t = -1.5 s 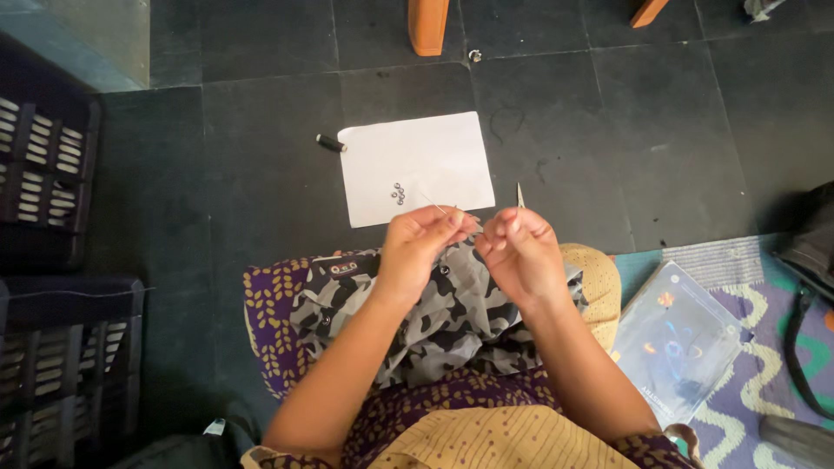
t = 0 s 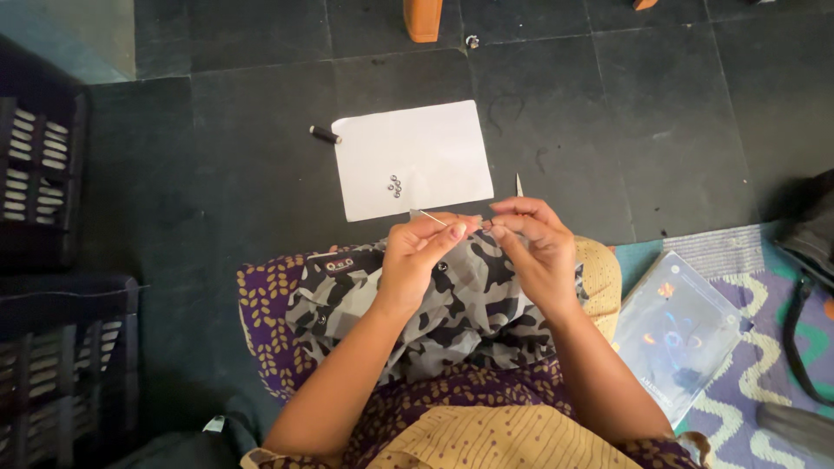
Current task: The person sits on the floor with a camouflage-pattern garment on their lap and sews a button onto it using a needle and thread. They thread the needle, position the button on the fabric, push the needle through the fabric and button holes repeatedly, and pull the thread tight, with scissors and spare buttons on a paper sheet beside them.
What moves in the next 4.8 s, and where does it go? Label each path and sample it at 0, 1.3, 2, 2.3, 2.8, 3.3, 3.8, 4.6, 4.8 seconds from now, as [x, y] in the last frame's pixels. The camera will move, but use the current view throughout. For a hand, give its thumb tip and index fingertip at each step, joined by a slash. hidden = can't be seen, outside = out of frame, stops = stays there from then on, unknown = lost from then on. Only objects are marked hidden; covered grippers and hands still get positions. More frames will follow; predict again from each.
sewing needle with black thread: [434, 219] [433, 231] [435, 235] [434, 236] [431, 234] [417, 225] [394, 221] [347, 225] [323, 212]
left hand: [457, 227]/[470, 226] [458, 243]/[470, 241] [462, 250]/[471, 248] [460, 250]/[469, 249] [458, 247]/[467, 243] [441, 237]/[451, 231] [414, 233]/[426, 234] [377, 240]/[390, 241] [349, 230]/[362, 234]
right hand: [495, 232]/[491, 225] [491, 249]/[491, 241] [480, 260]/[503, 256] [479, 265]/[501, 254] [478, 265]/[500, 254] [485, 259]/[506, 253] [503, 255]/[531, 258] [510, 245]/[503, 237] [524, 237]/[521, 230]

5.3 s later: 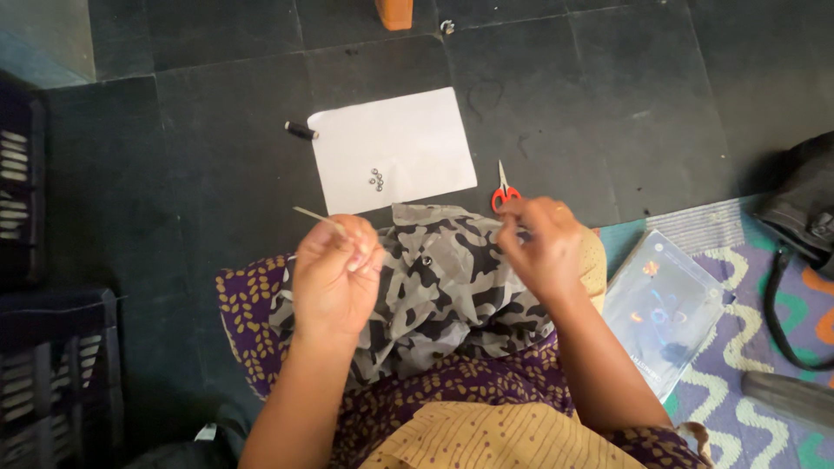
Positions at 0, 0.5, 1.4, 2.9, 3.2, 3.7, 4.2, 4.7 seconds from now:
sewing needle with black thread: [314, 215] [307, 201] [195, 159] hidden hidden hidden hidden hidden
left hand: [347, 232]/[345, 247] [337, 208]/[349, 221] [233, 158]/[242, 156] [393, 203]/[401, 201] [439, 228]/[446, 221] [461, 239]/[457, 235] [449, 247]/[420, 255] [426, 264]/[427, 256]
right hand: [511, 217]/[507, 212] [503, 226]/[500, 222] [613, 187]/[606, 183] [728, 302]/outside [572, 256]/[631, 167] [473, 223]/[474, 221] [707, 263]/[713, 323] [536, 277]/[534, 293]

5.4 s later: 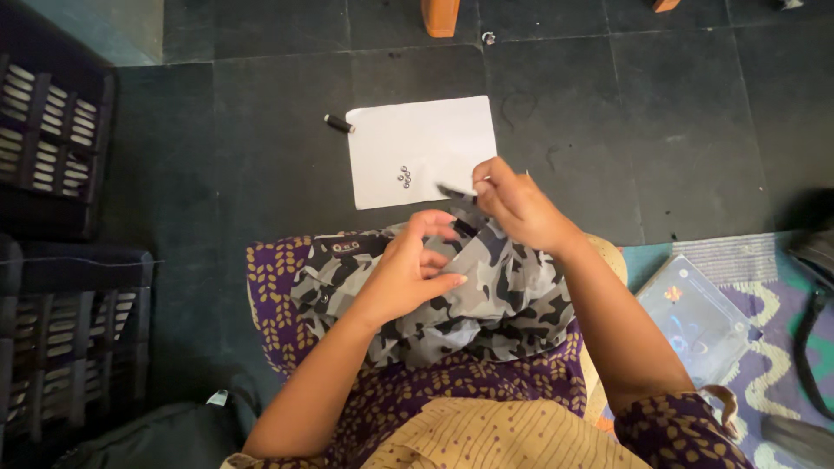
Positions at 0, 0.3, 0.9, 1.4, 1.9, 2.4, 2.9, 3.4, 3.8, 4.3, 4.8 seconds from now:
grey camouflage garment: [440, 289] [446, 287] [449, 289] [446, 295] [444, 288] [445, 293] [437, 277] [442, 275] [446, 271] [448, 267] [450, 276]
left hand: [460, 279]/[451, 222] [454, 244]/[465, 243] [407, 243]/[412, 242] [437, 271]/[438, 262] [378, 244]/[376, 237] [458, 256]/[453, 237] [452, 268]/[445, 248] [437, 246]/[435, 231] [436, 246]/[434, 233] stops
right hand: [483, 190]/[483, 189] [506, 171]/[508, 166] [495, 197]/[496, 190] [464, 204]/[458, 205] [494, 186]/[495, 178] [529, 205]/[535, 204] [489, 125]/[478, 107] [437, 160]/[436, 159] [426, 160]/[431, 162] stops

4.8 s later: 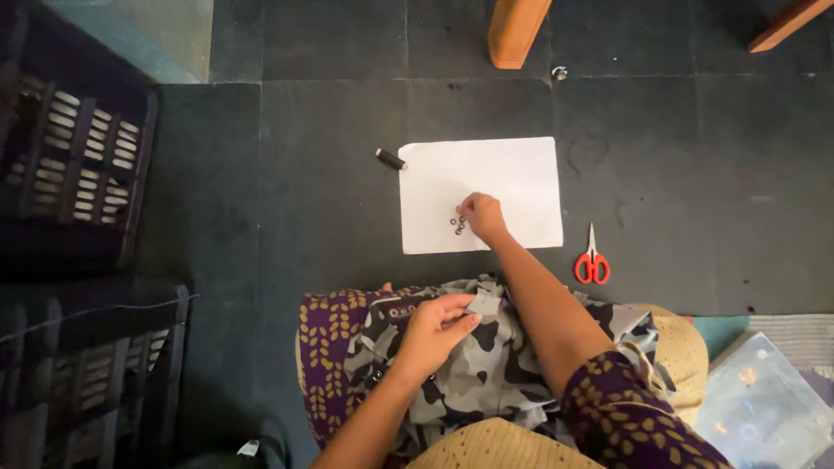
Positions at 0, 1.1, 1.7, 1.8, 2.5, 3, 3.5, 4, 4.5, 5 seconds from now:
grey camouflage garment: [493, 360] [479, 395] [480, 398] [483, 397] [496, 403] [488, 394] [485, 383] stops
sewing needle with black thread: hidden hidden hidden hidden hidden [638, 297] [635, 295] [642, 303] [655, 302] [691, 298]
small dark button: hidden [519, 353] [515, 354] [517, 361] [479, 351] [480, 356] [497, 361] [494, 358] [500, 351] [501, 347]
left hand: [476, 318]/[474, 300] [498, 375]/[514, 345] [510, 361]/[517, 354] [513, 370]/[519, 361] [470, 355]/[478, 340] [477, 360]/[481, 343] [490, 372]/[503, 356] [494, 361]/[493, 352] [495, 356]/[499, 343] [497, 352]/[501, 339]
right hand: [459, 208]/[465, 210] [529, 356]/[530, 353] [529, 357]/[541, 339] [537, 355]/[536, 325] [558, 374]/[556, 362] [618, 334]/[616, 333] [609, 322]/[606, 319] [615, 334]/[615, 334] [627, 334]/[627, 334] [654, 314]/[643, 305]

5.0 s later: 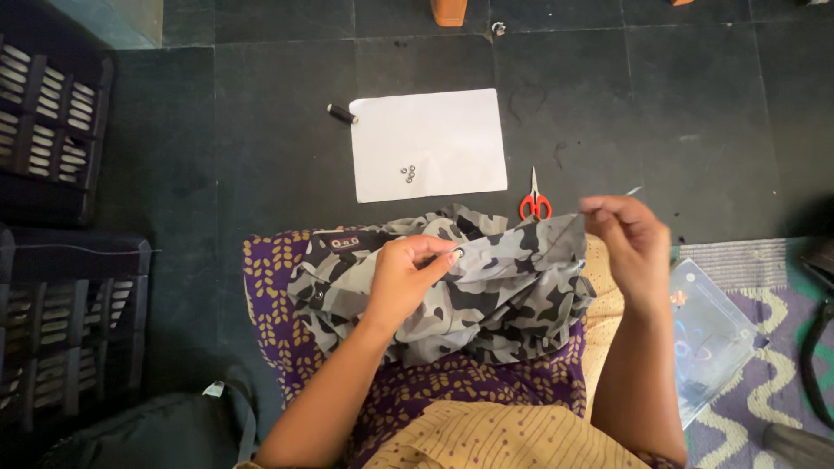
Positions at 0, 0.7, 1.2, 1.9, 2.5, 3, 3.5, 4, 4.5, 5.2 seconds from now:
sewing needle with black thread: [632, 191] [532, 240] [468, 271] [470, 270] [465, 265] hidden hidden hidden hidden hidden
small dark button: [457, 253] [458, 252] [462, 253] hidden hidden hidden hidden hidden hidden [480, 281]
left hand: [454, 257]/[457, 246] [452, 257]/[454, 247] [455, 262]/[458, 248] [457, 268]/[467, 252] [457, 266]/[465, 252] [459, 274]/[467, 256] [471, 286]/[481, 272] [472, 282]/[476, 268] [475, 287]/[480, 274] [473, 290]/[479, 274]
right hand: [600, 212]/[590, 204] [543, 285]/[535, 285] [478, 281]/[475, 283] [480, 286]/[475, 288] [472, 272]/[477, 265] [468, 270]/[485, 259] [478, 265]/[478, 270] [471, 249]/[475, 259] [546, 114]/[544, 120] [637, 51]/[637, 52]

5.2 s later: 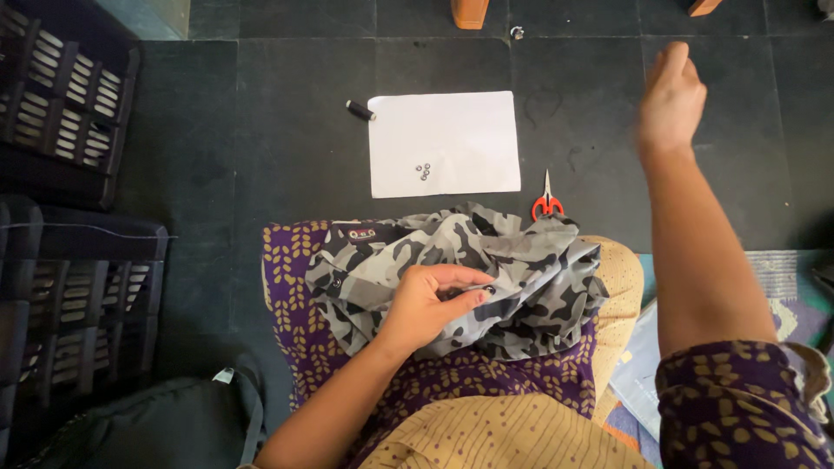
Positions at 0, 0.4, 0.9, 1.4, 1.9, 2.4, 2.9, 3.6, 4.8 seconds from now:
grey camouflage garment: [456, 281] [453, 286] [450, 289] [451, 289] [452, 292] [452, 294] [451, 299] [451, 292] [451, 291]
small dark button: [489, 289] [485, 286] [488, 287] [487, 280] [489, 279] [491, 276] [491, 270] [497, 270] [501, 272]
left hand: [481, 298]/[488, 282] [478, 295]/[484, 278] [481, 294]/[488, 279] [481, 288]/[488, 270] [483, 286]/[491, 269] [482, 282]/[493, 265] [485, 276]/[496, 261] stops
right hand: [661, 60]/[660, 61] [495, 249]/[487, 248] [500, 265]/[494, 266] [500, 262]/[498, 264] [502, 257]/[495, 261] [503, 259]/[497, 261] [515, 252]/[503, 257] [514, 254]/[507, 255] [511, 260]/[502, 261]

